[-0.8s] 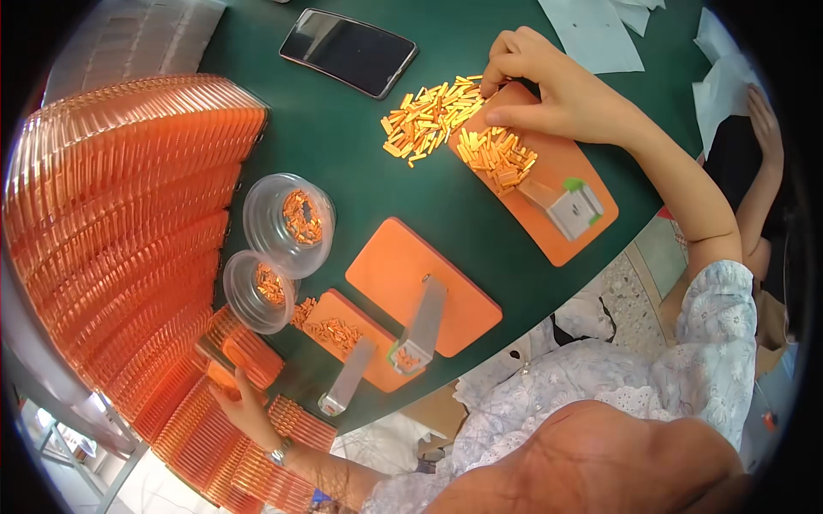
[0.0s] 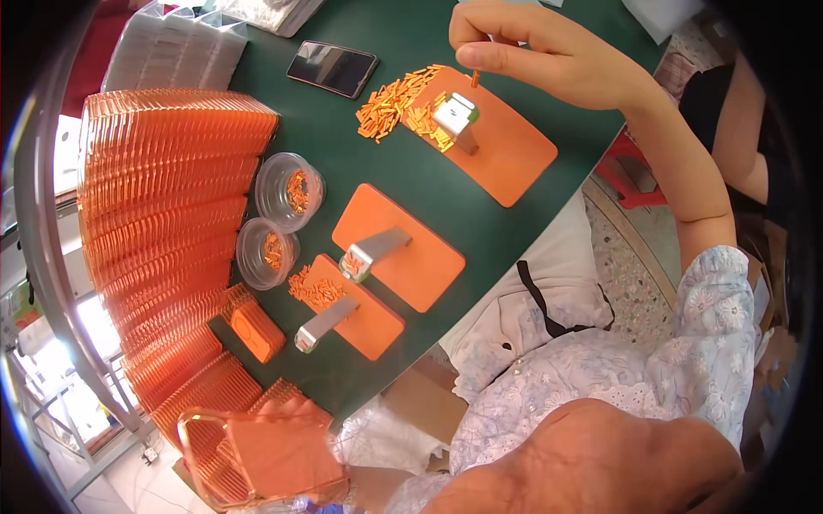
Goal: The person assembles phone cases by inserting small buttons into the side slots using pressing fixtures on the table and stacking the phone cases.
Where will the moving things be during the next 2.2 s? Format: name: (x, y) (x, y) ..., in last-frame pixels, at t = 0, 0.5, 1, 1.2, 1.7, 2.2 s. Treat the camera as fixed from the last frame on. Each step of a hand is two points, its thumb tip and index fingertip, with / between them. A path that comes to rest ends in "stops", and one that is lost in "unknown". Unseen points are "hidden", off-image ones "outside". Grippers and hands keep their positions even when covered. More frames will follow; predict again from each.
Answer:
translucent orange phone case: (264, 456) (422, 336) (454, 288) (453, 284) (470, 268) (479, 266)
small orange button: (475, 78) (495, 76) (492, 87) (472, 95) hidden hidden
left hand: (265, 451)/(250, 399) (448, 410)/(420, 309) (471, 359)/(467, 277) (469, 352)/(467, 274) (482, 341)/(471, 258) (488, 339)/(478, 254)
right hand: (472, 62)/(475, 62) (480, 52)/(484, 64) (488, 78)/(504, 88) (475, 98)/(482, 94) (459, 107)/(472, 95) (457, 113)/(484, 84)

